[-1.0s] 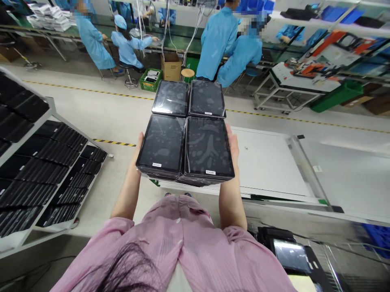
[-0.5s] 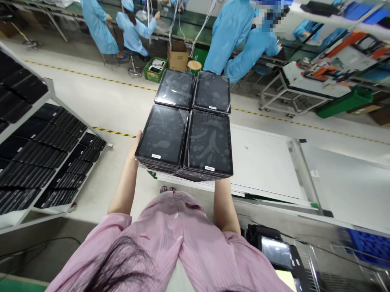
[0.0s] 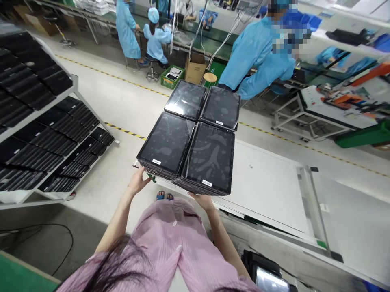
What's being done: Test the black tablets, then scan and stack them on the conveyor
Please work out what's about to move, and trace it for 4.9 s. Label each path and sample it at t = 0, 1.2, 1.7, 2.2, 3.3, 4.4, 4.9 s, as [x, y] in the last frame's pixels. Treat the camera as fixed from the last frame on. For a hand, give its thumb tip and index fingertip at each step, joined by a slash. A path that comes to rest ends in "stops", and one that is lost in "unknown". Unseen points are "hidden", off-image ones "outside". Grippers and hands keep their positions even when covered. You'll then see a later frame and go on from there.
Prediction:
left hand: [151, 177]/[149, 168] [132, 172]/[133, 169] [68, 225]/[79, 231] unknown

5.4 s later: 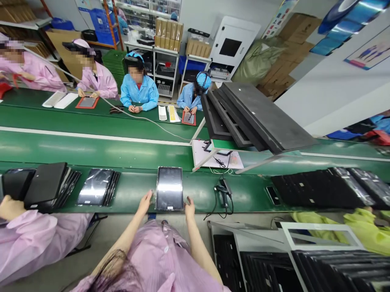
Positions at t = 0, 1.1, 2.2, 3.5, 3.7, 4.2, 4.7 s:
stack of black tablets: [169, 189] [169, 188] [169, 185] [169, 180] [169, 179] [169, 179] [169, 176]
left hand: [153, 192]/[156, 193] [163, 211]/[158, 195] [163, 208]/[158, 192] [162, 206]/[158, 197] [162, 204]/[158, 195] [162, 208]/[159, 194] [164, 206]/[159, 193]

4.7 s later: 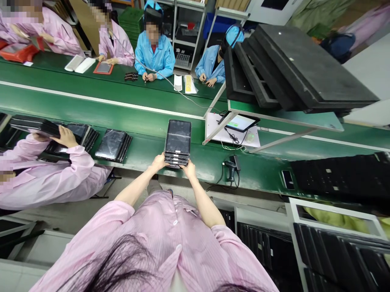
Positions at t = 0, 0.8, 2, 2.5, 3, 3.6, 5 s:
black handheld barcode scanner: [230, 169] [230, 169] [230, 169] [230, 168] [230, 176] [190, 164] [183, 168]
left hand: [170, 166]/[167, 155] [168, 162]/[166, 155] [163, 144]/[162, 145] [171, 145]/[167, 149] stops
right hand: [180, 165]/[184, 159] [180, 163]/[185, 160] [223, 173]/[230, 169] [228, 173]/[234, 172] [222, 177]/[225, 177] [187, 166]/[187, 165] [178, 170]/[181, 171]

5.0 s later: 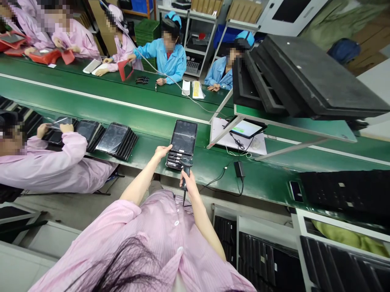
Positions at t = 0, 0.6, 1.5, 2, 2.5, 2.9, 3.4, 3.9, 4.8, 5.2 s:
black handheld barcode scanner: [186, 168] [183, 173] [175, 172] [199, 172] [220, 174] [228, 172] [226, 175] stops
left hand: [173, 145]/[169, 150] [173, 145]/[170, 150] [173, 145]/[169, 152] [171, 146]/[170, 153] [172, 146]/[169, 153] [172, 147]/[169, 154] [175, 151]/[172, 150] [173, 155]/[171, 153] [179, 144]/[176, 139] [172, 158]/[171, 151]
right hand: [181, 170]/[184, 171] [178, 174]/[181, 176] [170, 175]/[173, 177] [194, 175]/[196, 174] [218, 176]/[221, 175] [226, 176]/[231, 175] [186, 161]/[195, 150] [186, 158]/[192, 150] [184, 159]/[193, 145] [182, 161]/[191, 148]

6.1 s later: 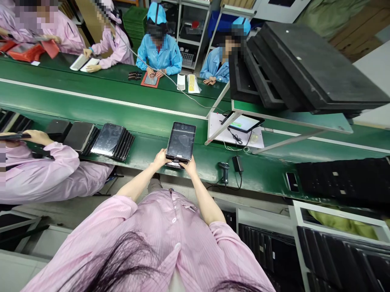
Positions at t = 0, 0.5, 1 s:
left hand: [170, 162]/[169, 152] [170, 164]/[168, 154] [169, 166]/[168, 160]
right hand: [180, 163]/[187, 152] [178, 164]/[186, 156] [176, 164]/[183, 159]

